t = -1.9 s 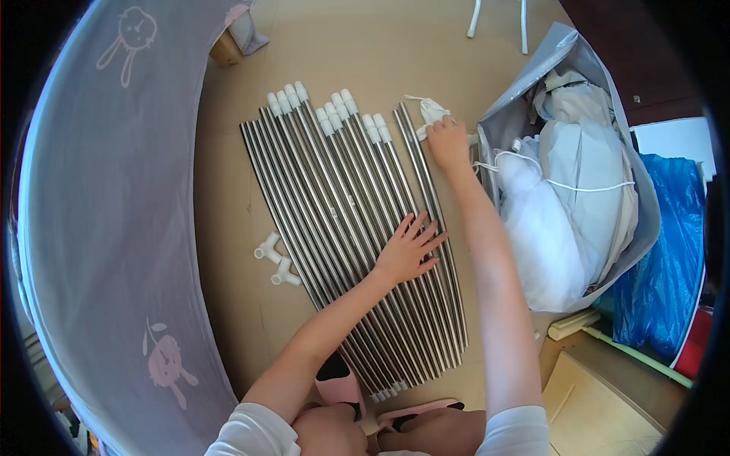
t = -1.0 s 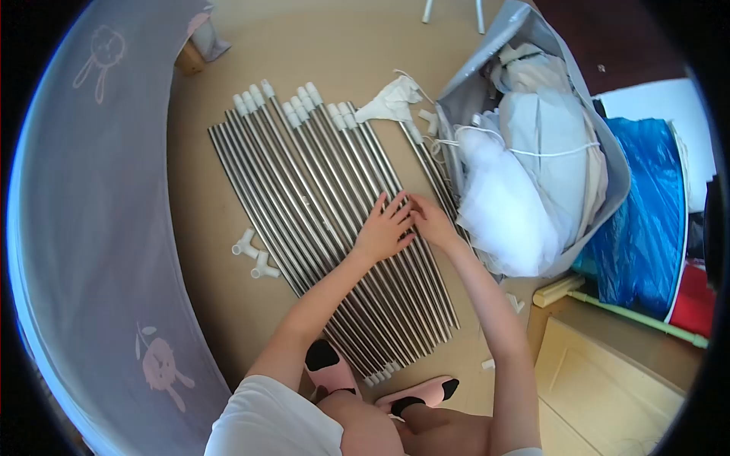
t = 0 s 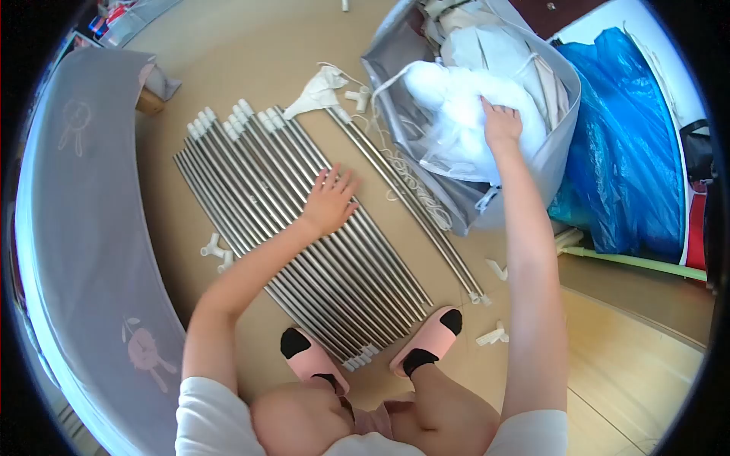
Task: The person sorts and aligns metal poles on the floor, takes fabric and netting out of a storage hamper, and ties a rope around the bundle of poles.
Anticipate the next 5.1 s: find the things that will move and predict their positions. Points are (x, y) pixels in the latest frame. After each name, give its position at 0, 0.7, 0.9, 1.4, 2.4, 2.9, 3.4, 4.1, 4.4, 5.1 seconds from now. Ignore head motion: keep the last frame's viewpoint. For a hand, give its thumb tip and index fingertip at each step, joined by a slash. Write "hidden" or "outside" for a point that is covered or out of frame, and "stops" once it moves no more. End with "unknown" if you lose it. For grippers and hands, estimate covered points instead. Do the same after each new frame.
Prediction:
grey storage hamper: (473, 114) (482, 124) (485, 133) (459, 107) (459, 107) (459, 107) (492, 120) (505, 135) (500, 139) (503, 141)
white netting bundle: (470, 116) (468, 101) (464, 110) (457, 112) (457, 112) (457, 112) (457, 112) (520, 125) (504, 146) (558, 92)
beige tied fabric bundle: (496, 51) (509, 51) (517, 69) (490, 60) (490, 60) (490, 60) (490, 60) (479, 55) (460, 67) (513, 100)
metal pole with white sleeve and end bracket: (405, 197) (405, 207) (410, 214) (362, 203) stops
metal pole with white end bracket: (412, 194) (410, 203) (405, 213) (365, 200) stops
left hand: (354, 205)/(361, 180) (401, 196)/(410, 190) (401, 202)/(409, 199) (365, 209)/(374, 207) (381, 225)/(387, 202) (391, 238)/(391, 216) (408, 194)/(398, 173) (390, 172)/(392, 176) (416, 181)/(411, 181) (410, 174)/(412, 177)
right hand: (493, 115)/(484, 97) (489, 95)/(482, 71) (468, 104)/(464, 79) (432, 276)/(434, 259) (397, 247)/(399, 219) (422, 226)/(421, 203) (506, 244)/(508, 244) (553, 116)/(563, 94) (464, 188)/(458, 176) (549, 100)/(540, 86)

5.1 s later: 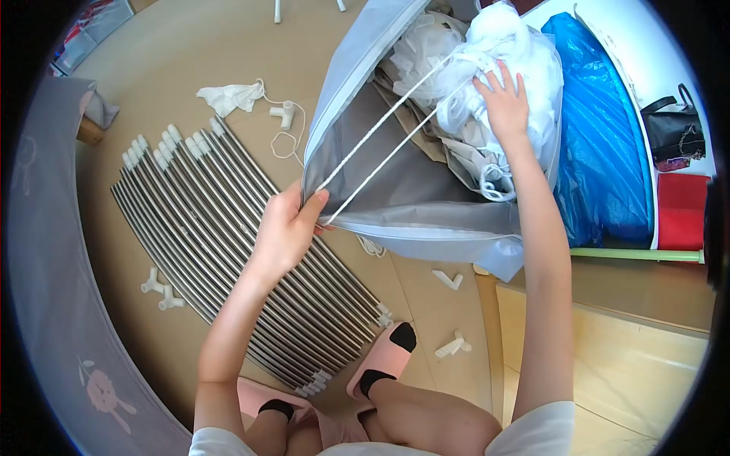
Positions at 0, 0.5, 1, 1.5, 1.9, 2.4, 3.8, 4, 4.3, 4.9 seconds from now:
grey storage hamper: (428, 142) (429, 143) (437, 151) (442, 147) (412, 162) (399, 158) (419, 162) (405, 154) (414, 155) (427, 168)
white netting bundle: (500, 85) (484, 77) (460, 156) (369, 49) (275, 72) (256, 112) stops
beige tied fabric bundle: (445, 97) (423, 105) (430, 61) (499, 124) (425, 115) (397, 139) hidden hidden hidden hidden
left hand: (325, 192)/(330, 195) (331, 183)/(326, 176) (358, 198)/(346, 199) (351, 179)/(338, 110) (353, 131)/(337, 90) (375, 198)/(418, 181) unknown
right hand: (489, 95)/(478, 81) (474, 105)/(473, 89) (478, 224)/(469, 216) (514, 49)/(507, 39) (455, 159)/(443, 136) (468, 143)/(463, 135) (425, 132)/(430, 112) (408, 127)/(411, 111) (418, 124)/(416, 112) (420, 124)/(417, 117)

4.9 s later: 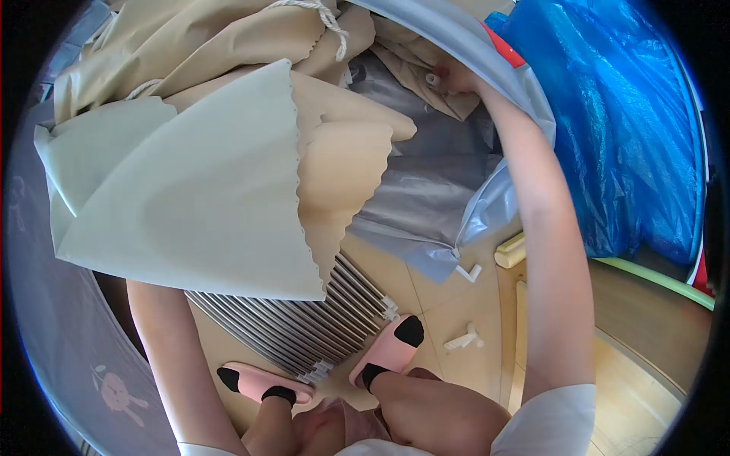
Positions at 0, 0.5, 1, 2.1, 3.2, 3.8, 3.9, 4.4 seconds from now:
grey storage hamper: (445, 142) (408, 80) stops
beige tied fabric bundle: hidden hidden (412, 99) (379, 130) stops
metal pole with white sleeve: hidden hidden (176, 275) (196, 222) (140, 303) (157, 307) (162, 310) (179, 307)
small white plastic plug: (433, 80) (503, 142) (475, 254) (127, 277) (83, 281) (96, 289) (102, 296) (114, 277)
small white plastic plug: hidden (494, 181) (456, 284) hidden hidden hidden hidden hidden
right hand: (435, 89)/(433, 79) (497, 163)/(482, 155) (464, 278)/(454, 266) (162, 206)/(170, 191) (171, 323)/(161, 306) (196, 330)/(183, 314) (200, 331)/(188, 315) (218, 336)/(204, 319)

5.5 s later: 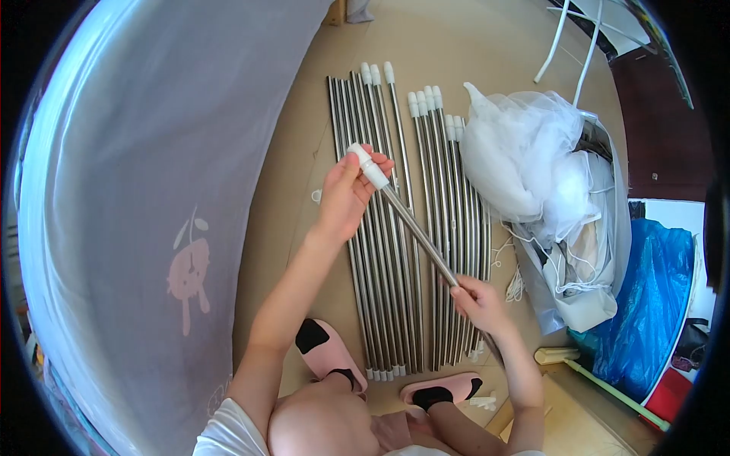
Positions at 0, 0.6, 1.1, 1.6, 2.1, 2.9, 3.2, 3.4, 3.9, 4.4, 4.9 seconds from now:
white netting bundle: (528, 162) (528, 162) (528, 162) (528, 162) (528, 162) (572, 180) (561, 186) stops
metal pole with white sleeve and end bracket: hidden hidden hidden hidden hidden (486, 234) (488, 233) (483, 235) (462, 259) (463, 266) (448, 234)
metal pole with white sleeve: (436, 258) (435, 267) (432, 222) (427, 225) (415, 221) (408, 224) stops
small white plastic plug: (357, 153) (349, 137) (391, 55) (407, 69) (393, 68) stops
small white plastic plug: hidden hidden hidden hidden hidden hidden hidden hidden hidden (486, 140) (401, 134)
left hand: (348, 154)/(370, 150) (340, 131)/(361, 136) (416, 166)/(403, 134) (432, 212)/(435, 185) (417, 207)/(422, 183) (468, 229)/(482, 211) (462, 230)/(476, 211) (462, 228)/(475, 209) (441, 169)/(442, 187) (421, 177)/(443, 200) (415, 189)/(446, 192)
right hand: (454, 292)/(446, 284) (455, 297)/(432, 303) (437, 250)/(442, 237) (425, 248)/(436, 236) (428, 229)/(433, 213) (545, 166)/(544, 164) (477, 180)/(485, 173) (476, 185)/(484, 182) (483, 230)/(488, 208) (491, 123)/(470, 127) (403, 119)/(387, 132)

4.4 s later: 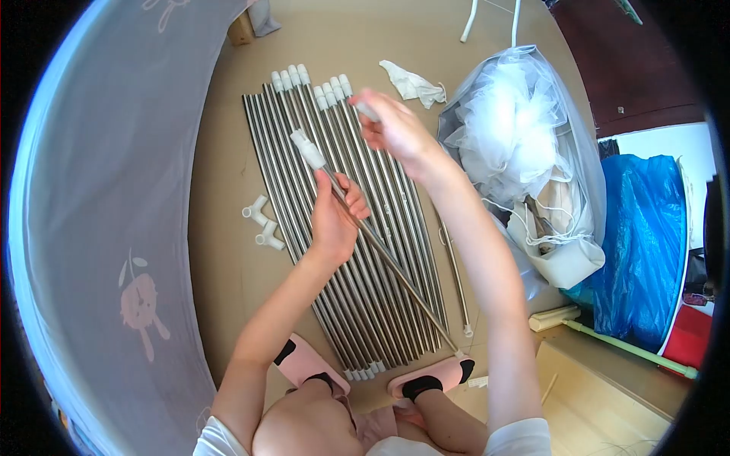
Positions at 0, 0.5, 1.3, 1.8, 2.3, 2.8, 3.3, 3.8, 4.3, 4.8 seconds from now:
metal pole with white sleeve and end bracket: (381, 251) (347, 221) (374, 296) (376, 288) (382, 278) (382, 280) (375, 272) (409, 224) (423, 220) (421, 217)
small white plastic plug: (367, 111) (276, 135) (214, 179) (220, 174) (245, 162) (261, 192) (266, 179) (334, 78) (395, 84) (388, 85)
left hand: (314, 170)/(343, 186) (309, 183)/(344, 177) (271, 225)/(297, 223) (288, 222)/(308, 219) (315, 223)/(314, 210) (339, 244)/(343, 235) (331, 227)/(330, 221) (292, 186)/(298, 172) (376, 277)/(381, 269) (360, 275)/(367, 268)
right hand: (364, 91)/(350, 104) (273, 120)/(266, 138) (229, 198)/(227, 181) (236, 190)/(240, 164) (253, 182)/(264, 164) (268, 180)/(264, 197) (291, 192)/(295, 202) (419, 237)/(405, 235) (419, 210)/(425, 194) (420, 219)/(425, 202)

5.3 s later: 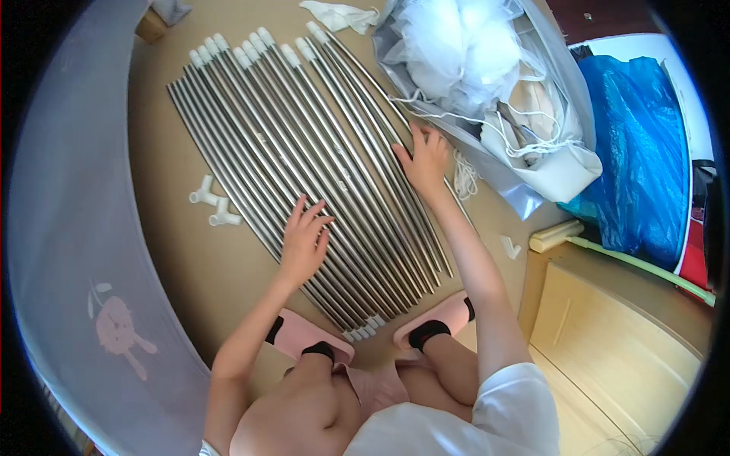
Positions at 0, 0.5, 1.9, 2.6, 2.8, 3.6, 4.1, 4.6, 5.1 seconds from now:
metal pole with white sleeve and end bracket: (388, 142) (415, 136) (396, 155) (391, 145) stops
metal pole with white end bracket: (411, 129) (422, 136) (402, 153) (397, 142) stops
small white plastic plug: (313, 26) (329, 28) hidden hidden hidden (310, 26) stops
thin white rope: (426, 146) (426, 146) (426, 146) (426, 146) (426, 146) (426, 146) (426, 146) (418, 141) (410, 174)
left hand: (324, 231)/(329, 222) (269, 245)/(244, 228) (262, 233)/(244, 219) (264, 234)/(244, 219) (265, 234)/(245, 218) (263, 238)/(250, 224) (261, 225)/(254, 214) (270, 236)/(249, 217) (277, 238)/(262, 221)
right hand: (402, 145)/(414, 123) (426, 158)/(434, 149) (441, 274)/(416, 230) (440, 292)/(421, 272) (435, 291)/(417, 272) (410, 180)/(419, 158) (379, 147)/(392, 125) (413, 146)/(417, 122) (394, 224)/(387, 219)

